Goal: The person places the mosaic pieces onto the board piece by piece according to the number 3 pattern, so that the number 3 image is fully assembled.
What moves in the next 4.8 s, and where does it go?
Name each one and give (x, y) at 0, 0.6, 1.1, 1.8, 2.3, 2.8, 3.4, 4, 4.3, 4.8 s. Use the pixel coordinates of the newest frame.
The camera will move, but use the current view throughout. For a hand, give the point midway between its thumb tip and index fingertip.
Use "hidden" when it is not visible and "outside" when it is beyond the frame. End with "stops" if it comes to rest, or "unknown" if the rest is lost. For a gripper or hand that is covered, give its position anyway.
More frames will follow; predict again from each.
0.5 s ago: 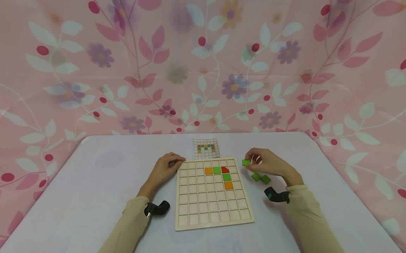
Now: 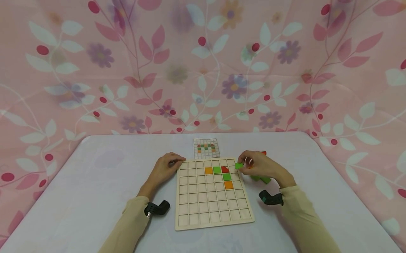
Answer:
green square tile: (239, 166) (233, 169) (227, 170) (221, 172) (217, 175) (214, 177) (213, 177) stops
right hand: (239, 169) (232, 172) (227, 172) (221, 176) (216, 179) (212, 180) (211, 179) stops

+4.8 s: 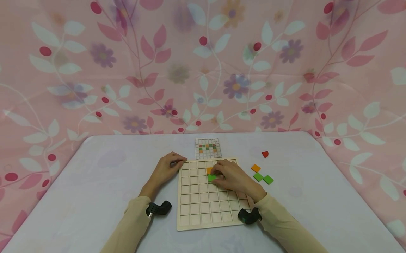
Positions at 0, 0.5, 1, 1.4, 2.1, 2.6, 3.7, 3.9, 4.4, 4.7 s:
right hand: (210, 180) (210, 180) (210, 180) (210, 180) (222, 170) (235, 167) (256, 165) (259, 164) (265, 177) (269, 180)

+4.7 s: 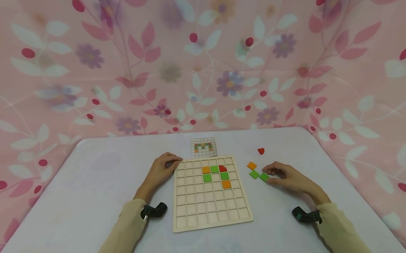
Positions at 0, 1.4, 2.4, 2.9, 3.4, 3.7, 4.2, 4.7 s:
green square tile: (265, 177) (264, 181) (261, 174) (255, 170) (245, 169) (241, 169) (234, 167) (226, 166)
right hand: (265, 178) (266, 182) (264, 178) (256, 173) (248, 172) (243, 172) (236, 170) (227, 169)

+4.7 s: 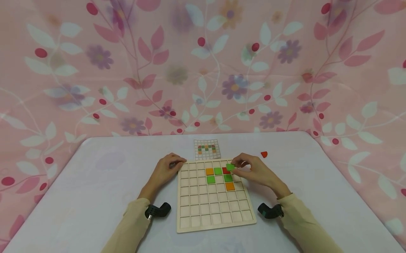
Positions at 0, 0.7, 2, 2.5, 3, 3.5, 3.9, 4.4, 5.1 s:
green square tile: (230, 167) (218, 168) (203, 170) (202, 170) stops
right hand: (231, 171) (219, 170) (203, 172) (202, 172) (201, 173) (201, 174) (201, 174) (201, 174) (204, 171)

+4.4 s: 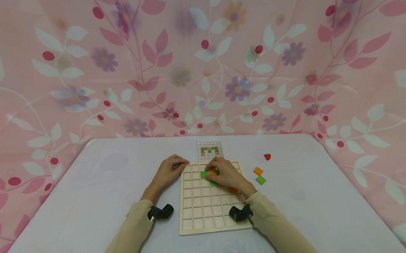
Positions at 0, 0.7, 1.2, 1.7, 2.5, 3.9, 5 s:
right hand: (204, 176) (207, 173) (218, 170) (231, 163) (260, 154) (265, 160) (264, 162)

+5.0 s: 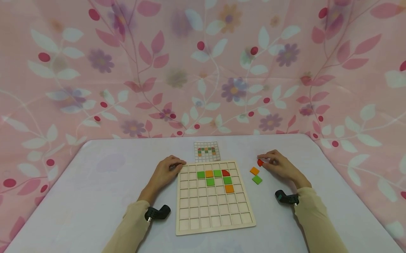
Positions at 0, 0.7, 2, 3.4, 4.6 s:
red quarter-circle tile: (260, 162) (260, 162) (251, 157) (226, 161) (204, 167)
right hand: (260, 162) (260, 164) (253, 160) (227, 164) (204, 169)

